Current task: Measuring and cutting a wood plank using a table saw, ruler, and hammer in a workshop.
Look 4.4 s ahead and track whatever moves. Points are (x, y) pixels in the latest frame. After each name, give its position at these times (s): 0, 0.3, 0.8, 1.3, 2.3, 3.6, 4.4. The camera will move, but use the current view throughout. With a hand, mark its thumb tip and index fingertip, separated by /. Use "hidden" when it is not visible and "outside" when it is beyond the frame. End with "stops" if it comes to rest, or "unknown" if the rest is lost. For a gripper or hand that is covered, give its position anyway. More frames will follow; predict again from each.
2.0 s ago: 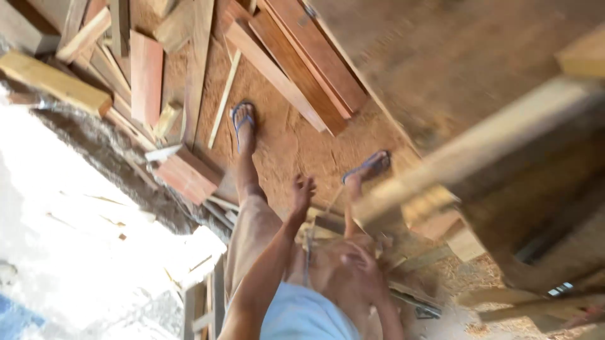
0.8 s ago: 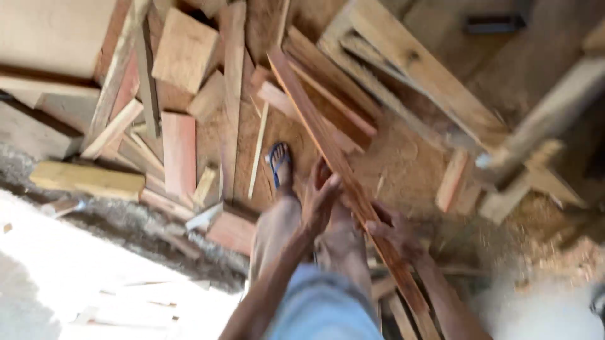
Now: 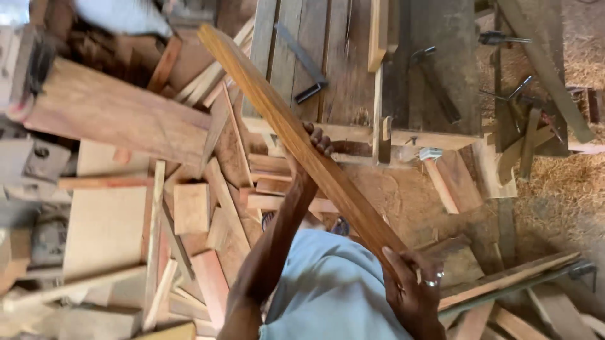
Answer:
reddish-brown wood plank: (310, 159) (307, 135) (393, 177) (347, 150) (361, 146) (380, 138) (352, 142)
left hand: (293, 132)/(316, 123) (294, 114)/(317, 122) (321, 135)/(319, 121) (323, 105)/(318, 91) (371, 122)/(364, 127) (354, 87)/(366, 82) (356, 105)/(345, 95)
right hand: (383, 260)/(389, 244) (351, 254)/(364, 239) (353, 274)/(368, 271) (357, 216)/(358, 230) (365, 221)/(378, 215) (382, 243)/(398, 236) (358, 183)/(363, 181)

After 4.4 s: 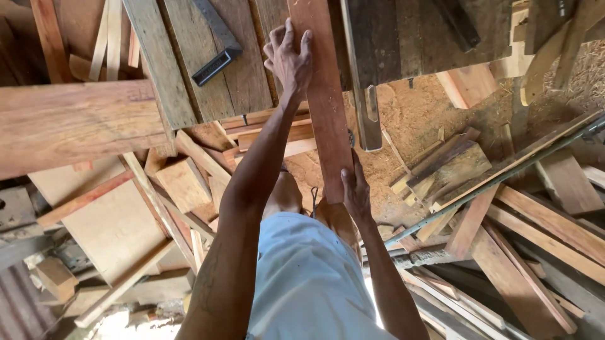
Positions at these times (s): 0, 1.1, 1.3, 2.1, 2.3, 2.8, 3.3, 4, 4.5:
reddish-brown wood plank: (324, 90) (322, 75) (321, 74) (323, 67) (322, 78) (292, 125) (207, 82) (160, 108) (218, 200)
metal try square with black handle: (216, 24) (216, 24) (216, 24) (216, 24) (216, 24) (153, 92) (266, 126) (484, 237) (498, 269)
left hand: (309, 34)/(288, 20) (309, 19)/(287, 3) (309, 18)/(287, 3) (310, 11)/outside (307, 42)/(285, 26) (220, 107)/(212, 97) (271, 180)/(261, 170) (182, 138)/(193, 122) (158, 203)/(172, 169)
right hand: (344, 169)/(352, 154) (341, 159)/(348, 141) (341, 158)/(348, 140) (342, 153)/(349, 138) (346, 180)/(353, 164) (314, 176)/(321, 179) (309, 184)/(294, 168) (488, 281)/(474, 256) (508, 330)/(506, 320)

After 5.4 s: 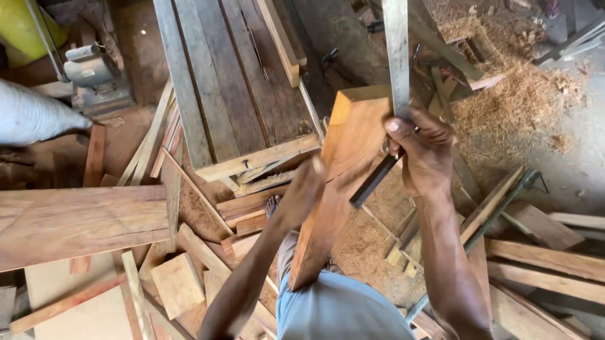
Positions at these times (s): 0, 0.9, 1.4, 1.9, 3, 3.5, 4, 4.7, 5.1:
reddish-brown wood plank: (336, 184) (311, 184) (322, 179) (317, 179) (209, 132) (216, 120) stops
metal try square with black handle: (398, 71) (403, 123) (395, 117) (382, 117) (243, 127) stops
claw hammer with dark handle: (348, 77) (348, 77) (348, 77) (348, 77) (348, 77) (352, 97) (372, 170) (352, 162) (350, 162)
left hand: (326, 163)/(336, 154) (294, 120)/(325, 114) (285, 120)/(325, 115) (265, 125)/(299, 114) (206, 152)/(198, 154) (259, 148)/(250, 147) (328, 127)/(306, 126) (328, 132)/(313, 130) (326, 131)/(311, 128)
right hand: (396, 128)/(401, 108) (472, 127)/(480, 126) (465, 110)/(467, 108) (442, 112)/(456, 107) (318, 120)/(318, 118) (361, 123)/(369, 117) (373, 170)/(372, 174) (352, 169)/(350, 165) (350, 168)/(348, 163)

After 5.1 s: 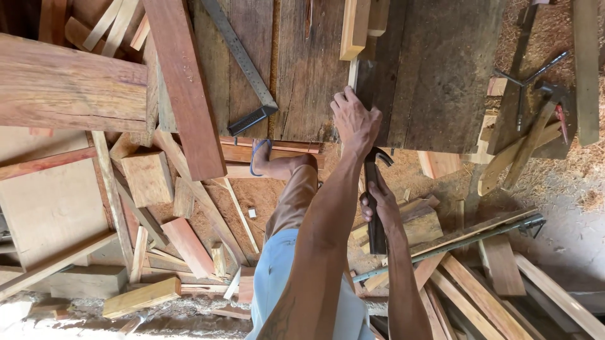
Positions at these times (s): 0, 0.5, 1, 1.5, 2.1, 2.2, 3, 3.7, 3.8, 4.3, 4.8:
reddish-brown wood plank: (185, 77) (185, 77) (185, 77) (185, 77) (185, 77) (185, 77) (170, 71) (324, 152) (325, 146) (330, 121) (322, 113)
claw hammer with dark handle: (375, 196) (371, 196) (371, 192) (366, 192) (373, 194) (376, 200) (426, 124) stops
left hand: (369, 110)/(349, 93) (368, 111)/(349, 92) (365, 109)/(345, 90) (364, 110)/(344, 91) (366, 112)/(346, 92) (366, 115)/(345, 95) (237, 116)/(190, 112) (321, 125)/(303, 108) (319, 111)/(305, 95) (325, 97)/(312, 80) (325, 88)/(311, 71)
right hand: (371, 184)/(373, 166) (368, 182)/(367, 166) (368, 180)/(366, 166) (368, 181)/(371, 165) (370, 188)/(372, 173) (377, 197)/(376, 186) (350, 201)/(355, 190) (321, 227)/(321, 228) (324, 224)/(323, 225) (325, 210)/(323, 214) (323, 203)/(321, 206)

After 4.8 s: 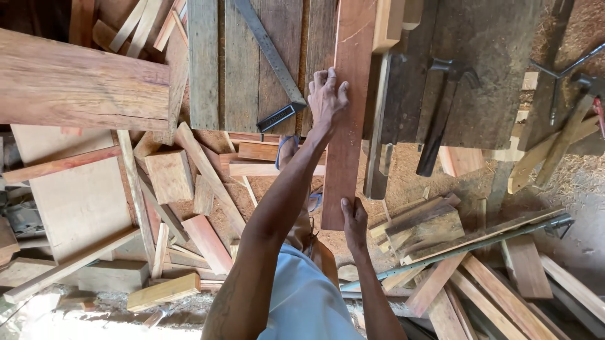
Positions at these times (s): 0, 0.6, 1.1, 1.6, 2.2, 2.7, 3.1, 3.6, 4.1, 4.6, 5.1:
reddish-brown wood plank: (347, 109) (348, 105) (349, 103) (342, 155) (210, 219) outside outside (366, 331) outside (332, 289) (265, 122)
metal try square with black handle: (272, 57) (272, 57) (272, 57) (276, 49) (281, 40) (367, 212) outside outside outside outside (482, 47)
left hand: (346, 84)/(332, 68) (347, 80)/(332, 64) (347, 79)/(332, 63) (351, 134)/(327, 117) (217, 222)/(217, 192) (239, 304)/(335, 142) (383, 257)/(496, 199) (376, 243)/(469, 191) (352, 330)/(478, 246) (281, 243)/(343, 173) (259, 129)/(255, 111)
right hand: (344, 200)/(341, 203) (345, 197)/(341, 199) (346, 196)/(341, 198) (342, 229)/(339, 230) (282, 85)/(311, 67) (375, 206)/(373, 198) outside outside outside outside (473, 107)/(473, 104)

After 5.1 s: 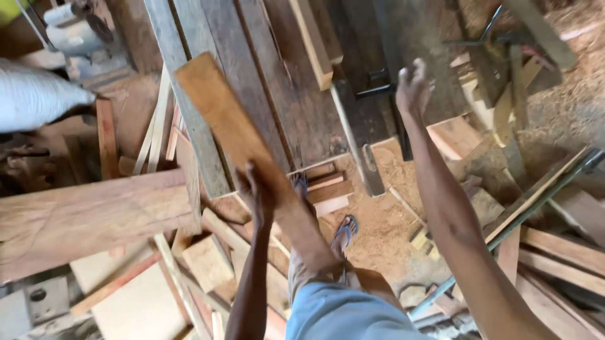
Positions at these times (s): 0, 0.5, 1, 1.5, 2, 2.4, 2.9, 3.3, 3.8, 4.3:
reddish-brown wood plank: (253, 165) (316, 157) (321, 145) (320, 142) (318, 131) (319, 128) (315, 123) (312, 108) (311, 108) (306, 99)
left hand: (251, 171)/(246, 162) (302, 134)/(290, 129) (311, 125)/(297, 118) (311, 123)/(296, 117) (309, 114)/(294, 109) (308, 111)/(294, 105) (308, 106)/(294, 101) (311, 112)/(297, 106) (310, 117)/(298, 111) (306, 109)/(293, 102)
right hand: (403, 91)/(402, 89) (357, 240)/(354, 240) (354, 229)/(354, 228) (349, 227)/(350, 231) (348, 217)/(348, 221) (347, 214)/(347, 217) (344, 208)/(343, 221) (338, 195)/(339, 215) (336, 191)/(338, 210) (333, 180)/(335, 200)

